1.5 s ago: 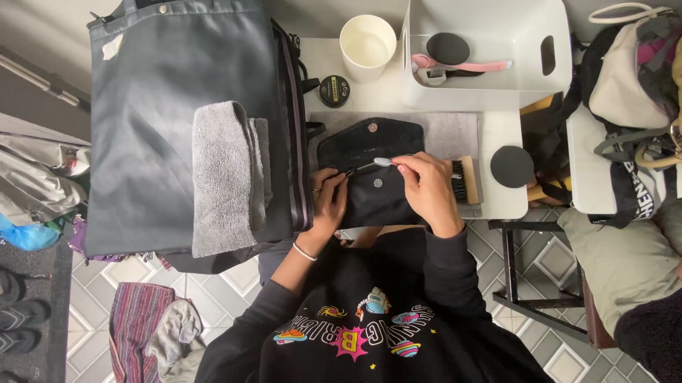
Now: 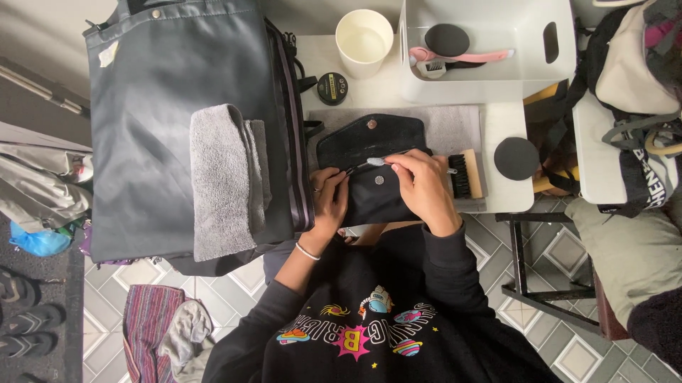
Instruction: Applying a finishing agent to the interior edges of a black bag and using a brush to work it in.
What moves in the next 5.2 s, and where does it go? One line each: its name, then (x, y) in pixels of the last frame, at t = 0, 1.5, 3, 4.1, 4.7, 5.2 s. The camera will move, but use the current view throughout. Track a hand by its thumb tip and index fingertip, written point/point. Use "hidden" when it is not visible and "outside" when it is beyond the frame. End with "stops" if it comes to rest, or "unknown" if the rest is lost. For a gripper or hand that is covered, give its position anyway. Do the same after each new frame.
small toothbrush with gray-blue head: (391, 162) (380, 167) (373, 169) (363, 169) (366, 164) (385, 163)
left hand: (346, 175)/(345, 174) (346, 174)/(343, 172) (347, 169)/(336, 161) (346, 176)/(330, 164) (346, 172)/(327, 161) (348, 169)/(341, 157)
right hand: (394, 166)/(383, 162) (382, 173)/(371, 168) (371, 171)/(359, 168) (361, 172)/(349, 169) (363, 166)/(353, 162) (383, 166)/(371, 159)

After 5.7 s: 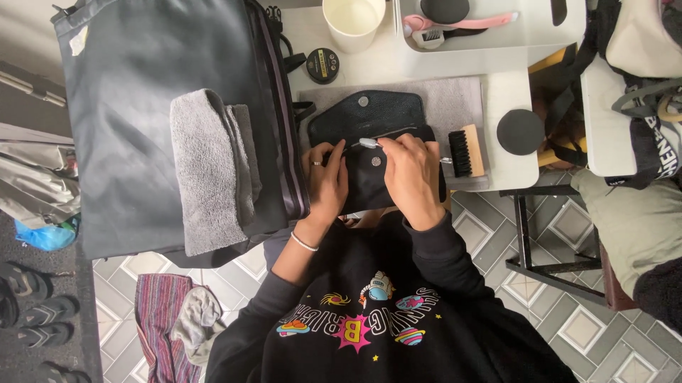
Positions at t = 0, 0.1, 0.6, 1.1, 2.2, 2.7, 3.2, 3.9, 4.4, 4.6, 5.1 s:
small toothbrush with gray-blue head: (389, 148) (384, 152) (403, 140) (398, 141) (432, 127) (432, 127) (413, 132) (406, 137) (386, 144) (380, 148) (372, 146)
left hand: (342, 156)/(344, 142) (340, 157)/(346, 143) (358, 151)/(351, 145) (361, 149)/(355, 146) (358, 147)/(353, 146) (359, 147)/(354, 146) (360, 146)/(353, 143) (359, 147)/(354, 142) (359, 147)/(352, 142) (360, 145)/(353, 141) (359, 145)/(343, 127)
right hand: (388, 150)/(377, 144) (385, 152)/(374, 148) (406, 147)/(399, 136) (401, 149)/(394, 138) (437, 128)/(429, 123) (436, 129)/(430, 125) (416, 134)/(411, 130) (410, 138)/(403, 135) (391, 145)/(384, 141) (385, 150)/(376, 145) (377, 149)/(368, 142)

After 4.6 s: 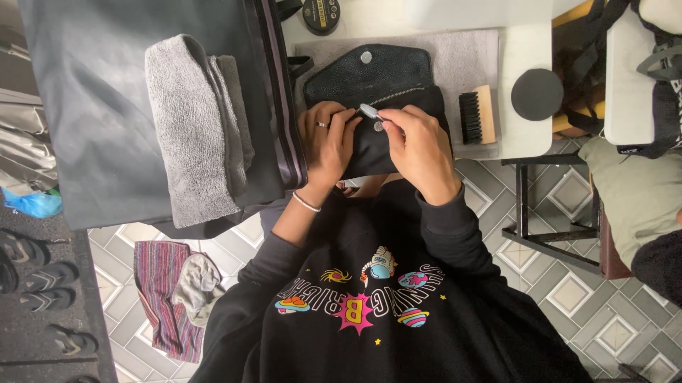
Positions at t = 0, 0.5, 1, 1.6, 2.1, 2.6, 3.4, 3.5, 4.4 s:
small toothbrush with gray-blue head: (384, 119) (375, 117) (366, 116) (353, 123) (354, 121) (360, 125) (368, 132) (373, 125) (370, 126)
left hand: (361, 115)/(353, 111) (360, 115)/(343, 95) (355, 118)/(327, 95) (352, 118)/(319, 95) (350, 119)/(312, 98) (350, 122)/(317, 99) (352, 129)/(339, 121) stops
right hand: (389, 121)/(379, 116) (380, 120)/(370, 113) (371, 120)/(361, 113) (357, 126)/(345, 119) (360, 126)/(348, 118) (364, 129)/(352, 121) (373, 136)/(363, 129) (377, 129)/(368, 121) (375, 132)/(362, 124)

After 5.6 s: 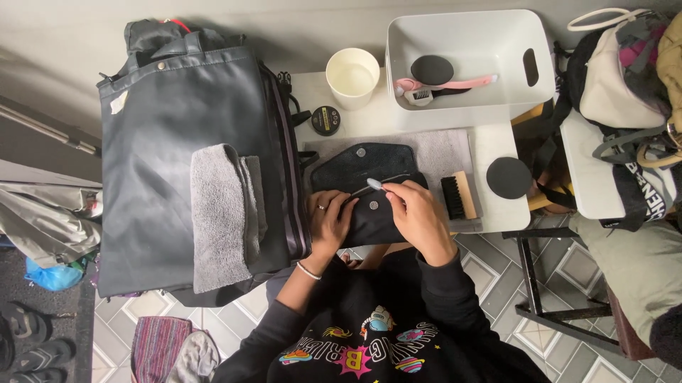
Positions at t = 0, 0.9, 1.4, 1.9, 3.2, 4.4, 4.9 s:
black leather flap clutch bag: (369, 193) (372, 193) (375, 192) (391, 188) (408, 185) (405, 179) (404, 178)
small toothbrush with gray-blue head: (387, 190) (399, 190) (396, 194) (420, 191) (472, 178) (412, 213) (405, 211)
left hand: (356, 200)/(348, 196) (352, 202)/(319, 180) (354, 205)/(341, 190) (363, 211)/(354, 190) (370, 218)/(357, 206) (372, 207)/(360, 192) (372, 205)/(361, 192)
right hand: (390, 194)/(382, 188) (403, 192)/(396, 187) (400, 197)/(391, 191) (422, 194)/(416, 186) (475, 181)/(469, 172) (415, 214)/(404, 204) (410, 212)/(399, 202)

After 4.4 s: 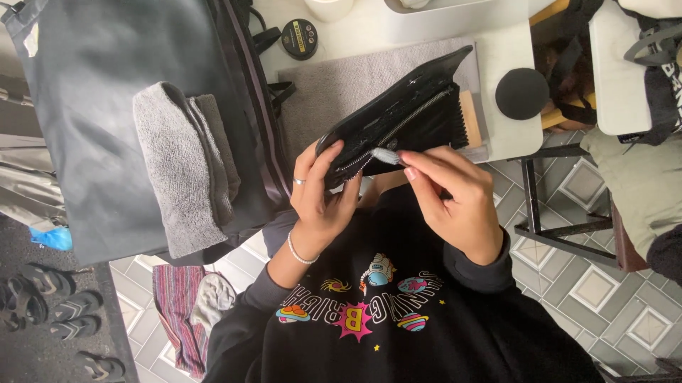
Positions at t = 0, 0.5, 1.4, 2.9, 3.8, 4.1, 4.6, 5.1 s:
small toothbrush with gray-blue head: (406, 163) (398, 161) (371, 176) (425, 138) (425, 141) (418, 146) (470, 109) (473, 109)
right hand: (410, 163)/(397, 152) (403, 162)/(389, 150) (380, 173)/(363, 169) (432, 143)/(420, 132) (429, 143)/(420, 130) (421, 145)/(412, 135) (477, 111)/(470, 98) (477, 109)/(470, 99)

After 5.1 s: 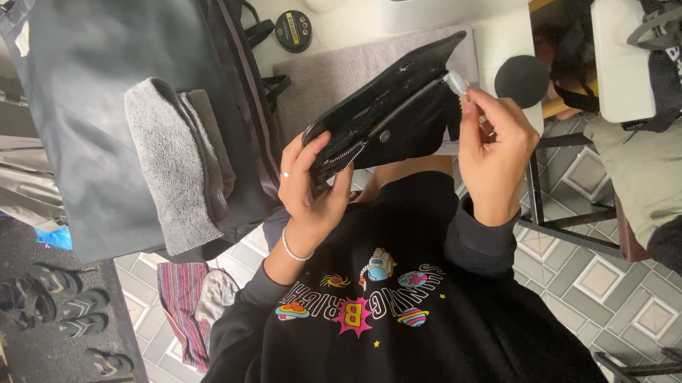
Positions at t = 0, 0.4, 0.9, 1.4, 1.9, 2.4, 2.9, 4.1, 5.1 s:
small toothbrush with gray-blue head: (469, 101) (478, 96) (460, 105) (434, 125) (400, 143) (385, 142) (375, 153) (380, 143) (385, 145)
left hand: (348, 149)/(326, 133) (349, 151)/(326, 134) (347, 151)/(326, 136) (347, 148)/(319, 130) (355, 147)/(316, 119) (347, 149)/(318, 118) (346, 150)/(320, 121) (349, 149)/(328, 123) (349, 149)/(328, 123)
right hand: (473, 102)/(465, 91) (478, 102)/(471, 89) (465, 108)/(456, 95) (435, 126)/(427, 113) (404, 144)/(392, 133) (394, 141)/(378, 132) (382, 149)/(364, 144) (387, 142)/(370, 133) (391, 143)/(375, 138)

